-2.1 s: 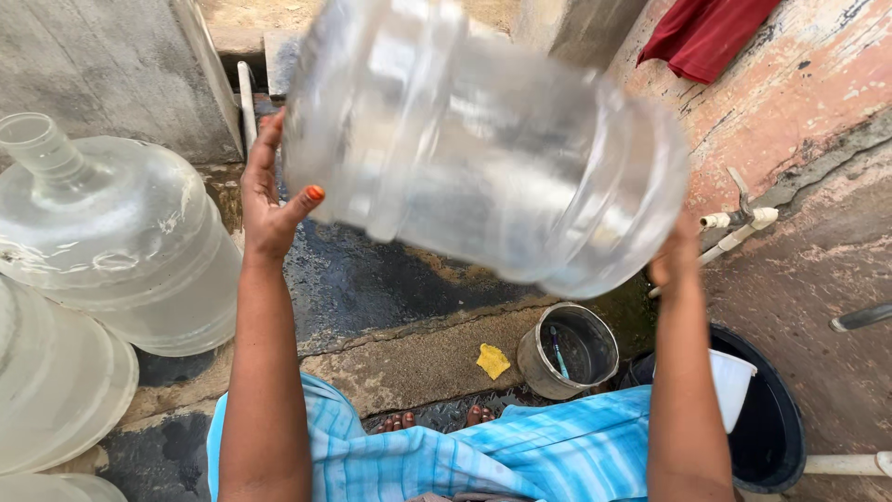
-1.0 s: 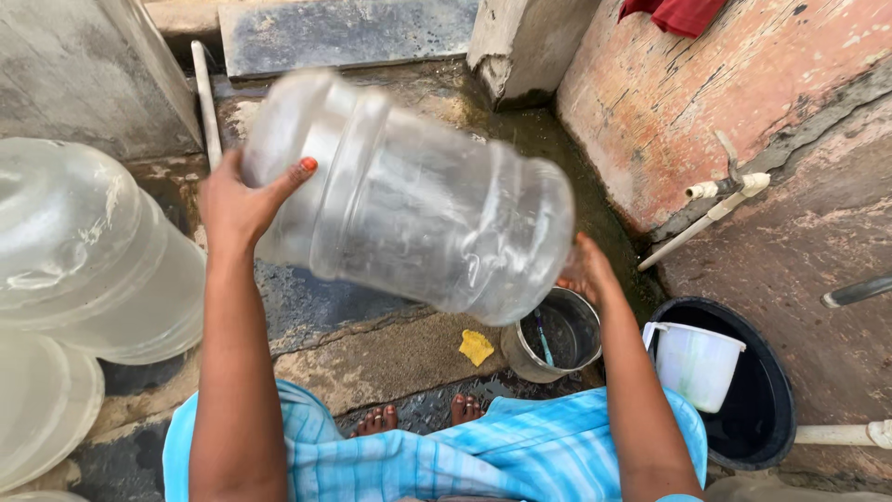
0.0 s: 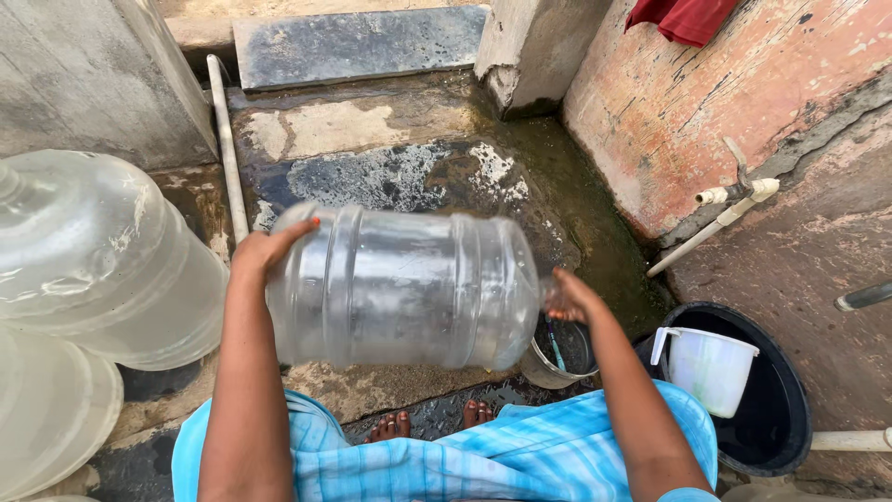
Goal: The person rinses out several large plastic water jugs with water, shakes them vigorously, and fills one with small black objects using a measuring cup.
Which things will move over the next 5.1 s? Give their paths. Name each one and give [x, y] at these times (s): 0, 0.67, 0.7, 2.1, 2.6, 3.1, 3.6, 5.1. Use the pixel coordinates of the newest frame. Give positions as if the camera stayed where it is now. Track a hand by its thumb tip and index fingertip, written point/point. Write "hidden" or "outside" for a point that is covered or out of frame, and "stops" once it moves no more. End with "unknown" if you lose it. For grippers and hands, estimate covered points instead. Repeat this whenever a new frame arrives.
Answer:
large clear plastic water jug: [404, 290] [403, 158] [402, 168] [402, 145] [406, 274] [399, 154] [409, 300] [419, 189]
left hand: [311, 225]/[271, 240] [271, 202]/[230, 156] [278, 190]/[240, 158] [189, 218]/[209, 172] [312, 222]/[273, 235] [216, 243]/[180, 171] [325, 239]/[282, 260] [301, 217]/[256, 181]
right hand: [559, 264]/[539, 287] [619, 213]/[590, 216] [610, 216]/[583, 223] [641, 213]/[624, 199] [572, 253]/[553, 277] [647, 205]/[619, 192] [559, 267]/[548, 305] [634, 210]/[609, 213]

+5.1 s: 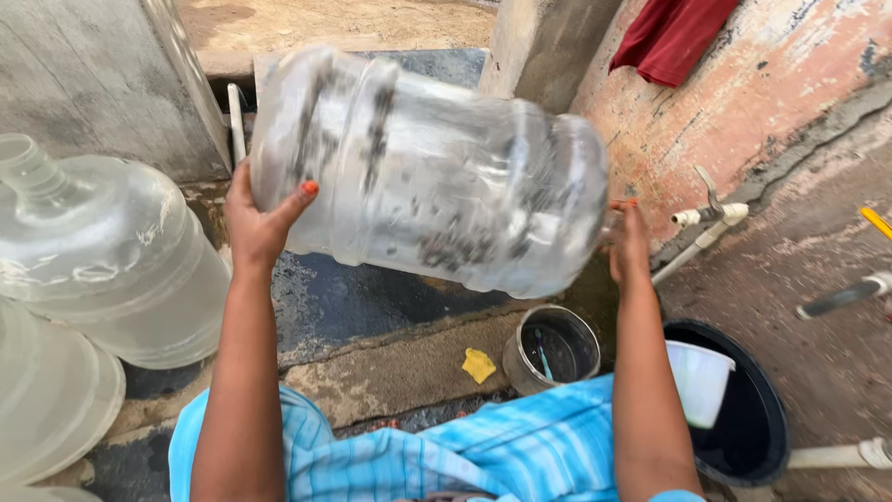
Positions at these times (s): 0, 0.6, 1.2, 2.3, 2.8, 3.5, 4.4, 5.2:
large clear plastic water jug: [425, 174] [419, 107] [414, 310] [443, 194] [435, 180] [454, 132] [458, 128] [445, 120]
left hand: [318, 190]/[278, 159] [185, 177]/[174, 112] [326, 257]/[282, 268] [324, 185]/[305, 150] [341, 174]/[302, 160] [327, 201]/[271, 134] [326, 227]/[273, 138] [236, 152]/[261, 143]
right hand: [629, 202]/[606, 206] [699, 190]/[683, 177] [572, 264]/[565, 305] [631, 206]/[611, 215] [615, 210]/[592, 222] [670, 193]/[654, 181] [679, 189]/[665, 175] [681, 176]/[667, 174]

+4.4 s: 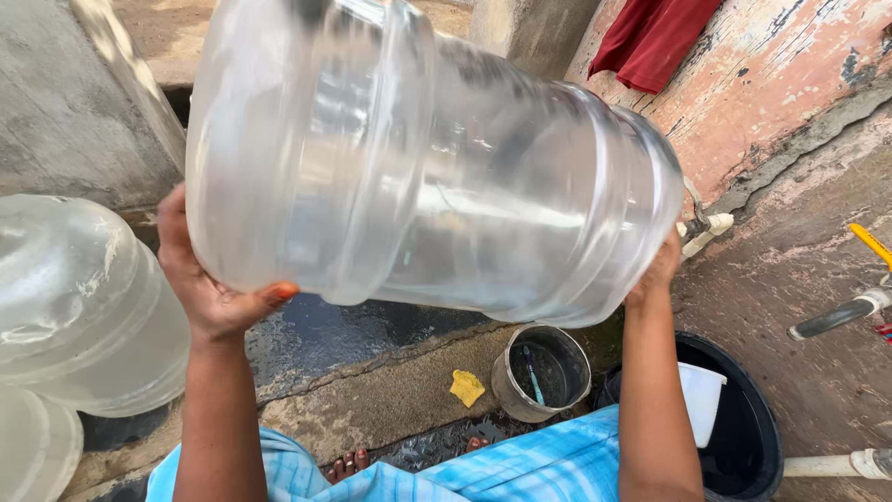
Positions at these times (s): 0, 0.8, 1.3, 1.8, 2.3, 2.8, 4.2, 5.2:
large clear plastic water jug: [429, 160] [415, 151] [421, 285] [421, 159] [407, 312] [431, 179] [416, 301] [405, 227]
left hand: [281, 284]/[218, 184] [176, 199]/[210, 183] [329, 242]/[286, 247] [256, 258]/[205, 183] [320, 246]/[270, 268] [282, 247]/[233, 178] [328, 231]/[274, 239] [287, 211]/[259, 203]
right hand: [660, 213]/[644, 198] [661, 200]/[647, 197] [587, 255]/[562, 284] [661, 209]/[644, 196] [561, 283]/[553, 313] [679, 214]/[650, 203] [568, 275]/[556, 307] [594, 227]/[566, 247]

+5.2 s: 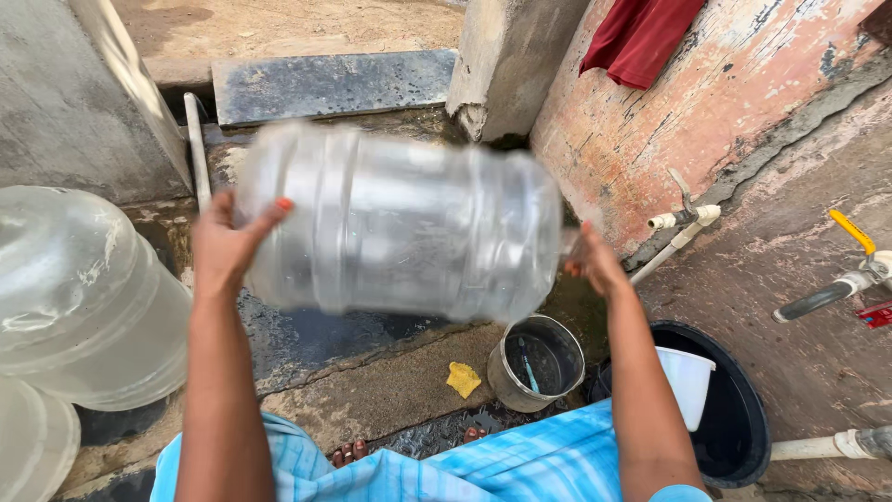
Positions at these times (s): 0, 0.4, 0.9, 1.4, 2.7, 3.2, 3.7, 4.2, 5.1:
large clear plastic water jug: [400, 223] [439, 145] [416, 236] [435, 164] [413, 281] [444, 154] [418, 220] [420, 188] [423, 176]
left hand: [283, 208]/[254, 201] [313, 184]/[255, 109] [307, 208]/[277, 200] [328, 196]/[276, 144] [320, 229]/[278, 238] [313, 214]/[251, 132] [297, 213]/[276, 189] [307, 198]/[268, 183] [296, 222]/[260, 163]
right hand: [586, 221]/[559, 241] [659, 199]/[637, 186] [595, 221]/[575, 244] [635, 215]/[622, 206] [575, 251]/[556, 279] [671, 205]/[643, 192] [600, 212]/[585, 225] [630, 206]/[601, 215] [662, 207]/[628, 208]

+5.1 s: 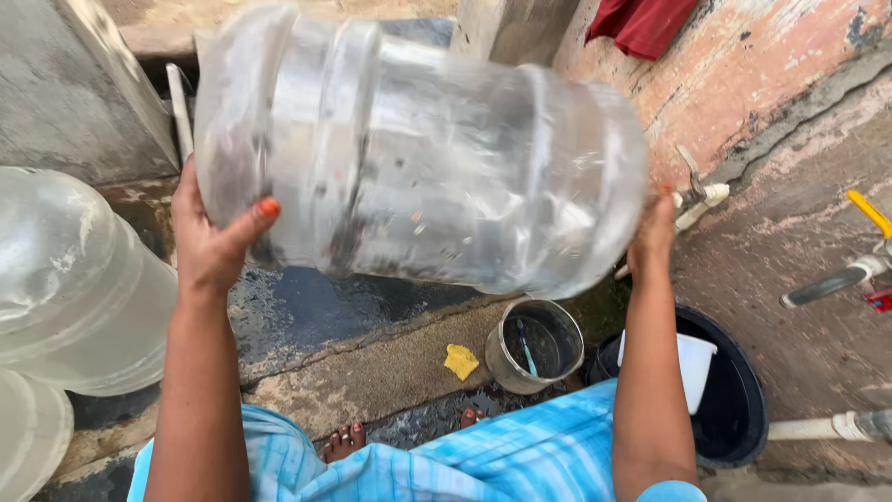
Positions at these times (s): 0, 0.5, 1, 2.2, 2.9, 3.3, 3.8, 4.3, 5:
large clear plastic water jug: [418, 156] [395, 261] [406, 157] [427, 159] [425, 130] [424, 183] [413, 145] [411, 234] [421, 147]
left hand: [279, 209]/[239, 143] [290, 204]/[259, 215] [225, 204]/[228, 154] [292, 222]/[231, 147] [194, 190]/[213, 138] [307, 192]/[277, 171] [219, 174]/[221, 145] [310, 192]/[268, 203] [237, 196]/[229, 128]
right hand: [671, 189]/[635, 189] [589, 249]/[558, 286] [673, 197]/[649, 193] [669, 194]/[645, 189] [678, 200]/[662, 188] [636, 216]/[603, 223] [645, 201]/[625, 203] [584, 230]/[561, 248] [668, 192]/[644, 174]

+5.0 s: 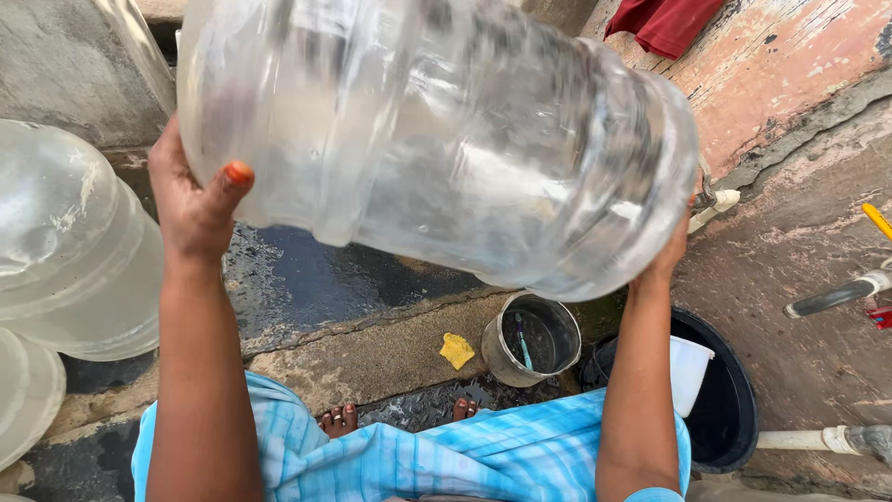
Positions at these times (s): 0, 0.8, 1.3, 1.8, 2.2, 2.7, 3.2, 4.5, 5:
large clear plastic water jug: [432, 137] [423, 138] [416, 286] [457, 170] [412, 279] [442, 129] [414, 256] [515, 124] [608, 159]
left hand: [242, 172]/[237, 103] [227, 206]/[199, 121] [327, 202]/[270, 216] [291, 203]/[242, 112] [323, 202]/[276, 211] [254, 226]/[215, 120] [317, 194]/[270, 214] [513, 154]/outside unknown
right hand: [677, 199]/[653, 180] [694, 199]/[668, 181] [573, 261]/[555, 283] [693, 213]/[674, 206] [579, 241]/[561, 273] [697, 215]/[673, 192] [587, 240]/[563, 279] [610, 234]/[593, 218] [587, 246]/[569, 231]

